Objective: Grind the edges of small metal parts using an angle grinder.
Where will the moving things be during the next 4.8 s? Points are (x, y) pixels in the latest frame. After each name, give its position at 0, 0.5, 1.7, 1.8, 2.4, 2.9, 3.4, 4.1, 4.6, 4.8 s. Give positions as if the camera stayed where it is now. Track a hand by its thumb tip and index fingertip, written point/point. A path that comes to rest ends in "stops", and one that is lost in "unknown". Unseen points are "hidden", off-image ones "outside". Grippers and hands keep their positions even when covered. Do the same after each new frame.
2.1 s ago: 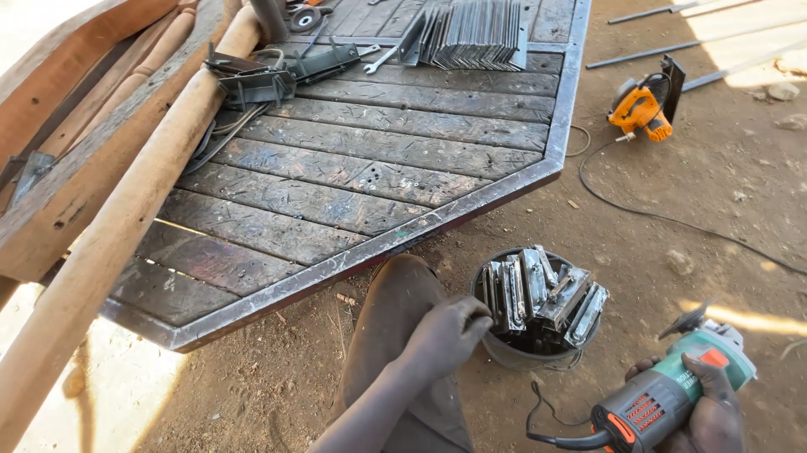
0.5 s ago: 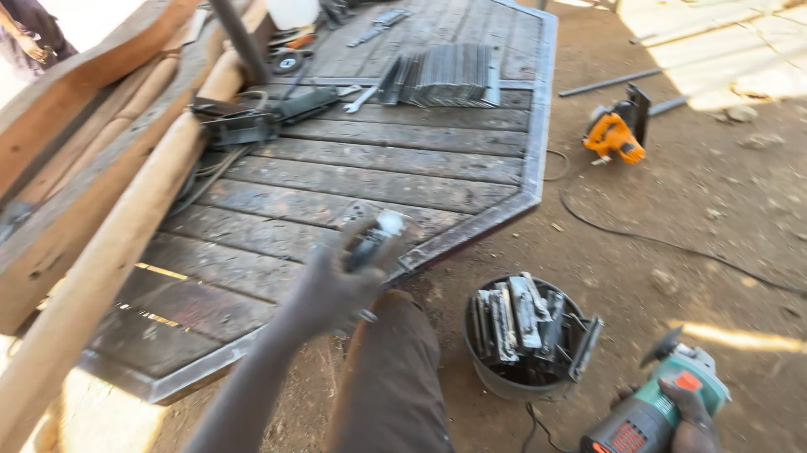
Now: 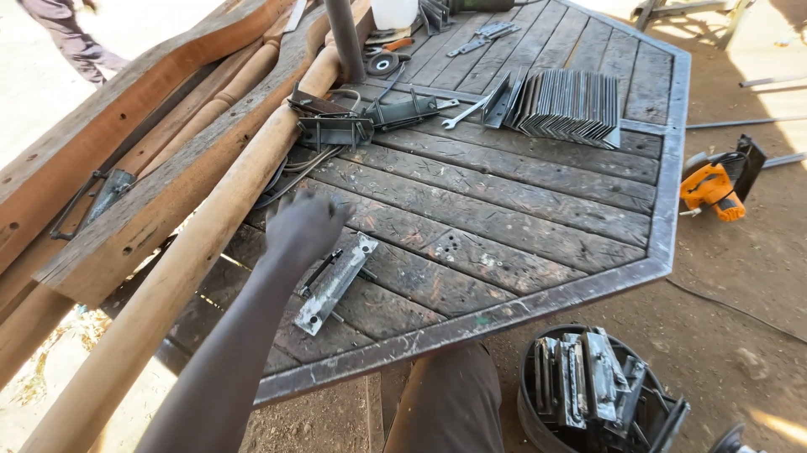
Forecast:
teal and black angle grinder: hidden hidden outside outside outside outside (700, 448) (647, 438) (646, 443) (639, 442)
dark steel bracket with latch bar: (335, 131) (343, 136) (296, 184) (349, 221) (564, 370) (565, 372) (574, 383) (539, 376) (558, 387) (549, 375)
left hand: (351, 209)/(338, 217) (325, 134)/(335, 107) (306, 133)/(278, 137) (346, 182)/(340, 187) (554, 334)/(548, 337) (561, 331)/(567, 348) (567, 342)/(572, 350) (537, 345)/(536, 348) (564, 353)/(577, 364) (556, 347)/(567, 356)

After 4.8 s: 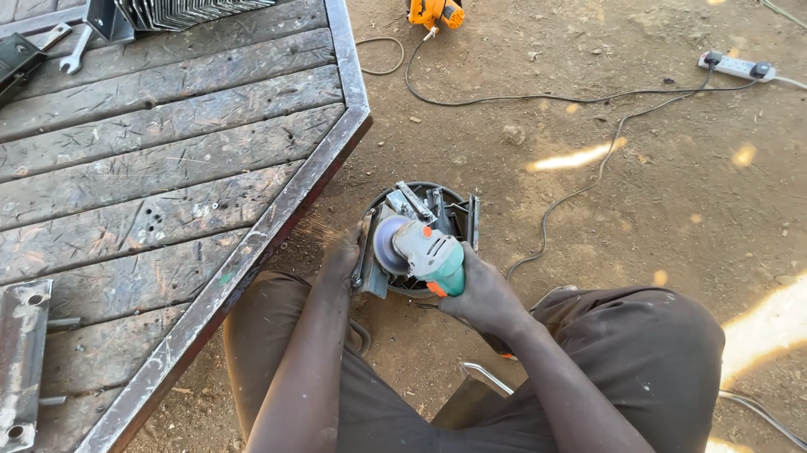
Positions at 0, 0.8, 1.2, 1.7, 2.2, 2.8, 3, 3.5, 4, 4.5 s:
teal and black angle grinder: (439, 267) (468, 242) (473, 242) (483, 242) (486, 257) (463, 284) (466, 282) (466, 280) (469, 285) (467, 287)
dark steel bracket with latch bar: (369, 258) (393, 268) (393, 268) (394, 260) (381, 233) (370, 215) (375, 213) (386, 221) stops
left hand: (364, 230)/(376, 232) (399, 231)/(405, 238) (398, 234)/(405, 242) (381, 226)/(389, 235) (360, 200)/(376, 207) (335, 206)/(340, 209) (340, 207)/(347, 204) (365, 215)/(375, 205) (369, 221)/(378, 207) (371, 219)/(377, 210)
right hand: (438, 302)/(453, 250) (460, 273)/(483, 241) (462, 269)/(486, 238) (467, 270)/(491, 239) (472, 268)/(486, 241) (450, 290)/(454, 263) (450, 287)/(457, 264) (453, 290)/(455, 265) (455, 290)/(457, 265) (449, 293)/(452, 267)

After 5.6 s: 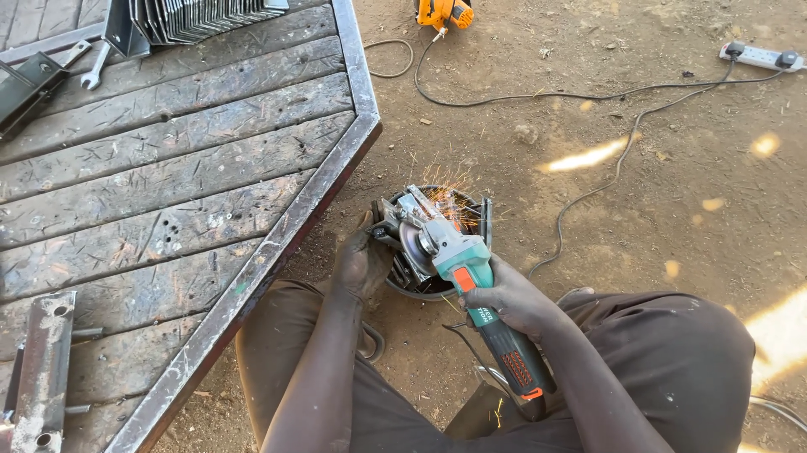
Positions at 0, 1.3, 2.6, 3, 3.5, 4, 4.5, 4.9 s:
teal and black angle grinder: (475, 296) (476, 302) (489, 263) (492, 264) (486, 264) (487, 261) (508, 272) (508, 294)
dark steel bracket with latch bar: (388, 225) (386, 224) (379, 223) (379, 225) (377, 226) (383, 234) (366, 338) (336, 410)
left hand: (370, 220)/(382, 213) (362, 219)/(374, 207) (330, 205)/(347, 189) (327, 210)/(344, 193) (326, 208)/(344, 194) (335, 212)/(356, 204) (324, 315)/(317, 319) (278, 416)/(296, 369)
right hand: (460, 301)/(463, 271) (459, 304)/(463, 278) (473, 292)/(498, 260) (475, 290)/(496, 258) (470, 291)/(489, 259) (468, 288)/(490, 252) (486, 284)/(508, 249) (479, 304)/(504, 269)

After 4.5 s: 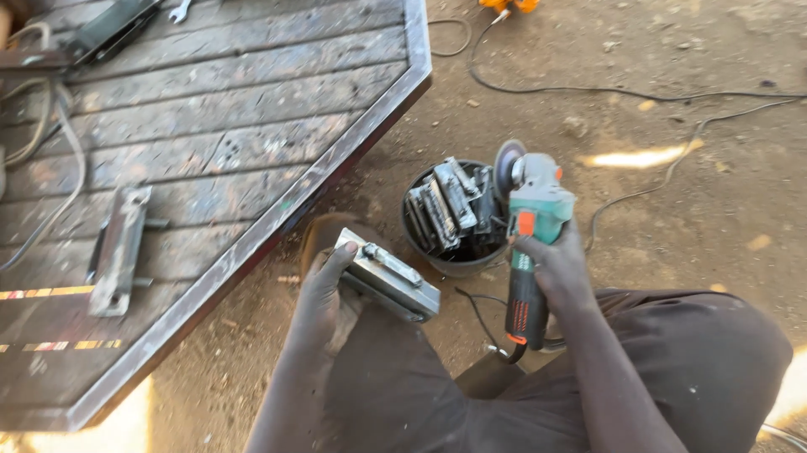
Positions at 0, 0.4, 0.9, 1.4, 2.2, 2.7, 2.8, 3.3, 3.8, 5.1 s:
teal and black angle grinder: (532, 237) (528, 256) (542, 264) (518, 248) (482, 240) (483, 232) (481, 231) (464, 248) (468, 252) (510, 222)
dark steel bracket with latch bar: (387, 274) (352, 328) (381, 302) (406, 214) (402, 209) (412, 224) (412, 223) (402, 223) (404, 224) (420, 219)
left hand: (353, 246)/(346, 250) (301, 323)/(323, 283) (388, 308)/(364, 295) (382, 186)/(409, 186) (393, 179)/(411, 196) (405, 190)/(419, 204) (404, 190)/(420, 205) (393, 197)/(405, 202) (386, 202)/(411, 208) (408, 191)/(424, 203)
right hand: (508, 245)/(536, 216) (498, 261)/(528, 233) (512, 268)/(538, 242) (497, 276)/(516, 235) (464, 273)/(475, 230) (477, 260)/(501, 223) (474, 262)/(497, 222) (466, 281)/(481, 231) (469, 284)/(480, 239) (490, 248)/(521, 220)

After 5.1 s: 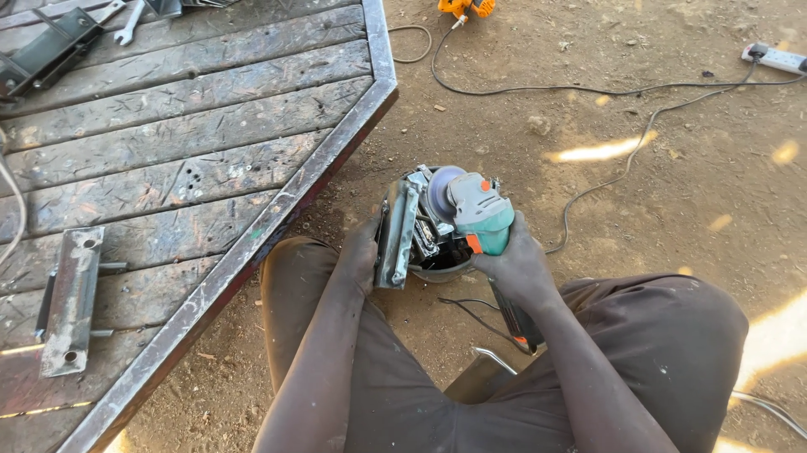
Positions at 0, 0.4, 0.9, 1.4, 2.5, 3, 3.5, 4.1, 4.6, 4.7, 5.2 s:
teal and black angle grinder: (485, 230) (488, 220) (498, 221) (495, 227) (466, 239) (459, 244) (466, 235) (489, 230) (499, 224) (507, 223) (499, 224)
dark steel bracket with latch bar: (396, 234) (404, 248) (400, 254) (396, 245) (406, 244) (399, 242) (399, 240) (391, 227) (389, 212) (376, 203) (399, 228)
left hand: (381, 207)/(398, 218) (397, 217)/(409, 236) (399, 217)/(408, 242) (382, 212)/(394, 235) (379, 215)/(412, 238) (374, 214)/(394, 228) (387, 205)/(396, 213) (358, 209)/(391, 207) (358, 199)/(379, 197) (349, 198)/(376, 193) (408, 205)/(409, 212)
right hand: (468, 259)/(496, 227) (477, 252)/(506, 223) (497, 256)/(519, 222) (497, 266)/(517, 231) (472, 279)/(491, 249) (463, 284)/(482, 249) (469, 275)/(487, 238) (475, 258)/(500, 226) (477, 252)/(508, 222) (483, 247)/(513, 218) (480, 251)/(511, 224)

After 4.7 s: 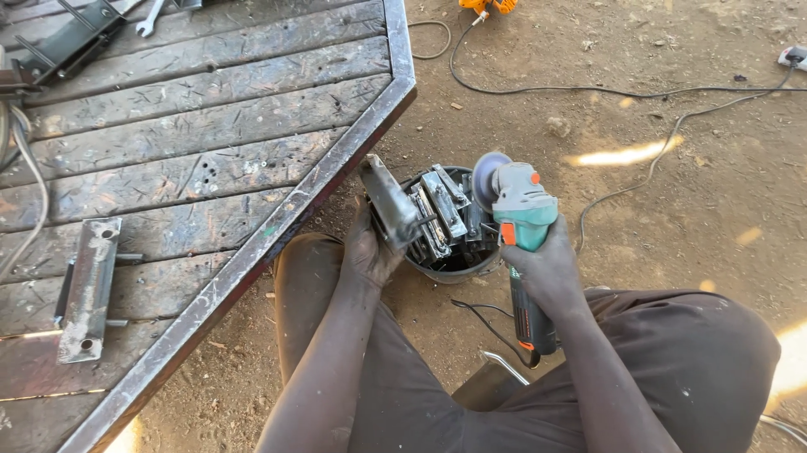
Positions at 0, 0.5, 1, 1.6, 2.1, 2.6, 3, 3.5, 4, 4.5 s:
teal and black angle grinder: (525, 229) (516, 230) (501, 227) (468, 263) (468, 263) (473, 259) (480, 255) (500, 281) (489, 287) (496, 245)
dark steel bracket with latch bar: (391, 203) (413, 229) (423, 239) (386, 219) (378, 214) (373, 215) (374, 213) (388, 196) (380, 203) (409, 236)
left hand: (364, 196)/(391, 192) (423, 206)/(424, 213) (410, 210)/(428, 220) (361, 198)/(380, 197) (346, 194)/(369, 193) (342, 198)/(362, 194) (343, 196)/(361, 191) (348, 194)/(359, 188) (344, 195)/(360, 188) (397, 206)/(413, 219)
right hand: (499, 252)/(531, 224) (495, 257)/(528, 230) (488, 263)/(518, 234) (474, 309)/(490, 264) (477, 311)/(493, 267) (475, 309)/(496, 268) (481, 301)/(503, 265) (486, 294)/(486, 259) (474, 297)/(475, 261) (486, 282)/(513, 247)

